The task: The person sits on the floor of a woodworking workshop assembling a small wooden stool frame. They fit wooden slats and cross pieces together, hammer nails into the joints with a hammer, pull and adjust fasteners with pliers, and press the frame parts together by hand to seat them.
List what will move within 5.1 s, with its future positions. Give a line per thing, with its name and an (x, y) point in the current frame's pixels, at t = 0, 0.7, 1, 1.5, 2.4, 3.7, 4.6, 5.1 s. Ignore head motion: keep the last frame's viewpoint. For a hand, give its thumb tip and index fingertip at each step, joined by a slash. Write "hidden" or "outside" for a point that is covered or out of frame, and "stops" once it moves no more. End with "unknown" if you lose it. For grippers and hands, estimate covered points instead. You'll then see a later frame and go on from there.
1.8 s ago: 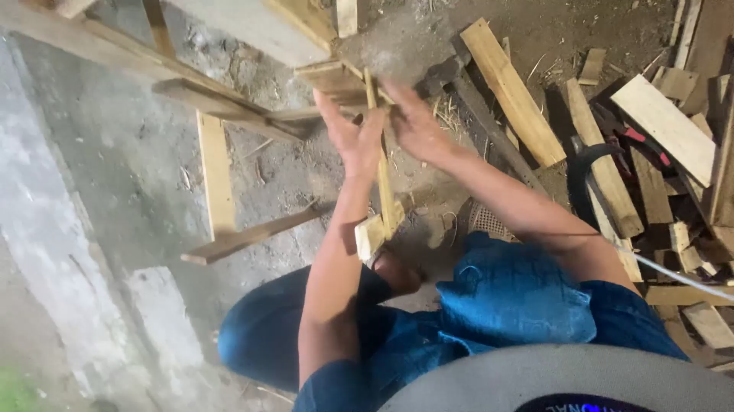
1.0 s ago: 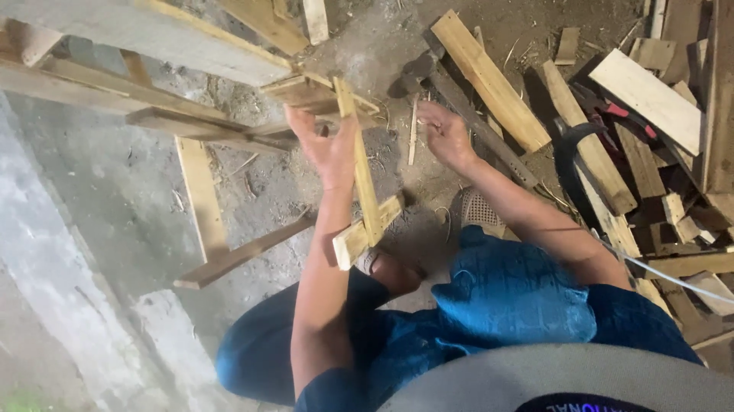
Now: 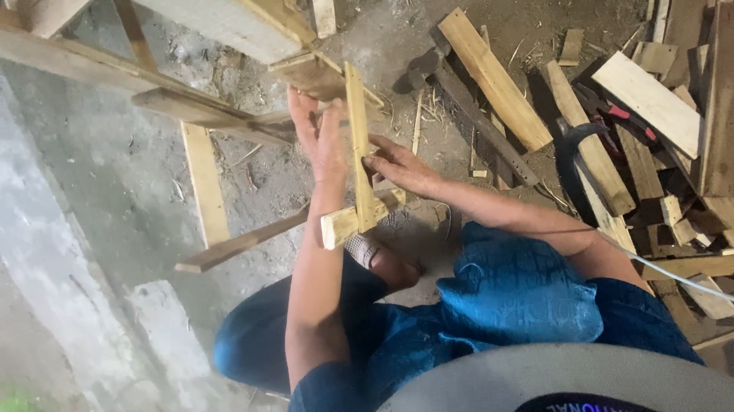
T-shaped wooden slat assembly: (362, 177) (369, 172) (388, 159) (436, 134) (457, 103) (402, 155) (463, 99) (484, 79)
wooden stool frame: (218, 86) (218, 86) (218, 86) (218, 86) (218, 86) (218, 86) (256, 93) (246, 113)
left hand: (343, 94)/(292, 82) (356, 146)/(349, 125) (366, 151)/(366, 129) (305, 211)/(283, 172) (322, 144)/(285, 115) (177, 197)/(139, 172) (226, 222)/(239, 202) (240, 244)/(241, 220)
right hand: (367, 157)/(367, 138) (373, 144)/(377, 124) (365, 139)/(375, 118) (400, 118)/(405, 95) (396, 107)/(410, 70) (367, 150)/(369, 153) (440, 69)/(440, 92) (527, 34)/(505, 62)

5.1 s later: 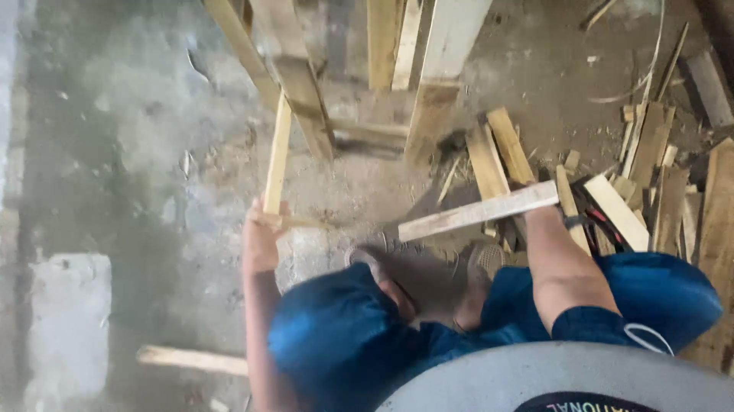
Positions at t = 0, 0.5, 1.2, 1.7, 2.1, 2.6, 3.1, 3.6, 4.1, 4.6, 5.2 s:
T-shaped wooden slat assembly: (491, 183) (485, 197) (485, 197) (485, 197) (485, 197) (485, 197) (485, 197) (514, 180) (499, 179) (461, 191) (498, 176)
wooden stool frame: (338, 103) (343, 124) (339, 124) (334, 122) (337, 122) (349, 118) stops
left hand: (274, 207)/(274, 188) (285, 224)/(287, 185) (291, 221)/(288, 186) (301, 223)/(288, 184) (300, 211)/(294, 186) (285, 199)/(274, 185) (388, 204)/(392, 158) (475, 200)/(459, 172) (525, 227)/(493, 204) (468, 204)/(459, 198) (492, 235)/(485, 203)
right hand: (538, 164)/(514, 176) (563, 180)/(570, 170) (423, 115)/(446, 80) (419, 111)/(431, 78) (423, 117)/(432, 88) (477, 161)/(486, 154) (470, 224)/(480, 231) (488, 211)/(500, 213) (492, 214)/(501, 214) (476, 219)/(481, 207) (517, 189)/(500, 179)

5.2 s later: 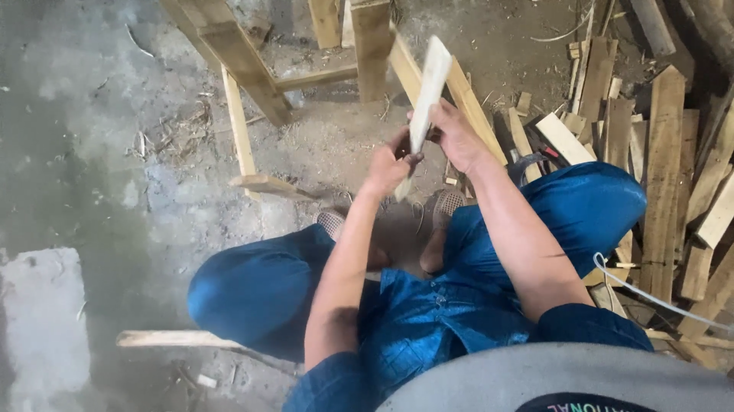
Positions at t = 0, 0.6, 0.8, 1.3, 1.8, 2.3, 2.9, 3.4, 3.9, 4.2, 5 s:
T-shaped wooden slat assembly: (422, 101) (417, 109) (415, 114) (409, 119) (408, 122) (419, 164) (406, 194) (401, 195) (402, 189) (399, 193) (425, 194)
left hand: (424, 160)/(415, 131) (414, 164)/(403, 133) (412, 166)/(404, 135) (404, 171)/(401, 144) (405, 172)/(401, 144) (404, 118)/(392, 102) (379, 123)/(387, 122) (372, 123)/(378, 128) (370, 124)/(376, 130) (369, 125)/(372, 132) (400, 127)/(404, 126)
right hand: (429, 102)/(418, 100) (420, 147)/(414, 119) (436, 132)/(422, 119) (413, 125)/(409, 121) (409, 125)/(410, 126) (419, 187)/(423, 166) (408, 233)/(413, 198) (404, 233)/(409, 197) (405, 229)/(408, 193) (402, 233)/(404, 195) (411, 182)/(408, 171)

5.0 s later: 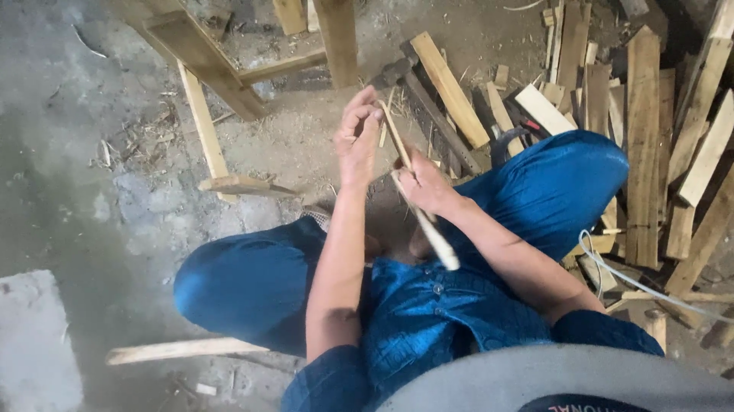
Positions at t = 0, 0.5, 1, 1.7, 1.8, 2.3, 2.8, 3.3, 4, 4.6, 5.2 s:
T-shaped wooden slat assembly: (413, 177) (424, 191) (422, 185) (433, 148) (429, 147) (415, 148) (416, 177) (412, 185) (400, 163) (400, 175) (396, 180)
wooden-handled hammer: (430, 108) (430, 108) (430, 108) (430, 108) (430, 108) (430, 108) (430, 108) (430, 108) (432, 86) (494, 123) (494, 118)
left hand: (378, 110)/(383, 108) (391, 117)/(389, 108) (388, 113)/(384, 87) (427, 99)/(421, 79) (425, 96)/(420, 78) (414, 106)/(410, 96) (419, 130)/(416, 122) (419, 151)/(410, 144) (413, 186)/(383, 158) (402, 199)/(385, 171) (395, 205)/(380, 175)
right hand: (396, 167)/(392, 156) (408, 185)/(406, 201) (408, 170)/(402, 177) (418, 71)/(421, 77) (421, 70)/(424, 76) (421, 93)/(427, 105) (421, 120)/(430, 130) (418, 147)/(423, 146) (426, 157)/(435, 145) (466, 197)/(480, 179) (461, 189)/(469, 183)

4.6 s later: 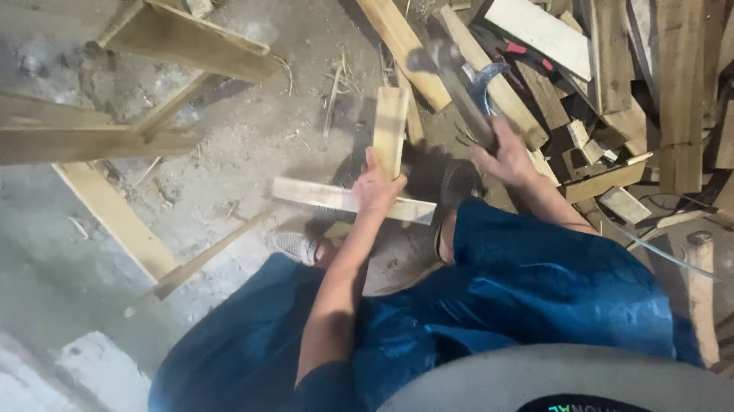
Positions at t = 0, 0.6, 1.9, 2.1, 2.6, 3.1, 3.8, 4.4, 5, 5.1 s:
wooden-handled hammer: (461, 97) (448, 121) (439, 114) (431, 115) (429, 117) (434, 121) (449, 102) (451, 120) (442, 143) (444, 160)
right hand: (472, 149)/(483, 119) (458, 157)/(467, 141) (452, 157)/(460, 137) (448, 154)/(458, 133) (448, 151)/(455, 132) (442, 152)/(450, 137) (454, 144)/(462, 129) (464, 156)/(469, 132) (474, 168)/(466, 144) (473, 173)/(461, 152)

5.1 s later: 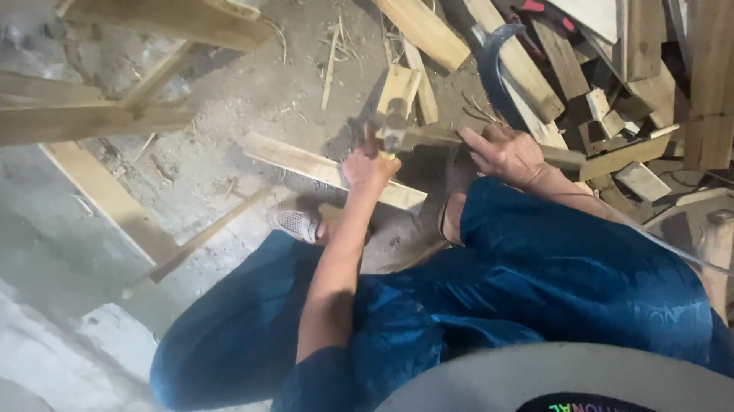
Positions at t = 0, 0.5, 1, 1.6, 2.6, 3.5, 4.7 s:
wooden-handled hammer: (442, 137) (440, 135) (440, 132) (452, 95) (462, 78) (447, 115) (447, 115)
right hand: (476, 148)/(463, 125) (473, 146)/(457, 124) (467, 149)/(458, 126) (463, 135)/(472, 106) (471, 131)/(478, 102) (427, 55)/(424, 63) (444, 52)/(436, 66)

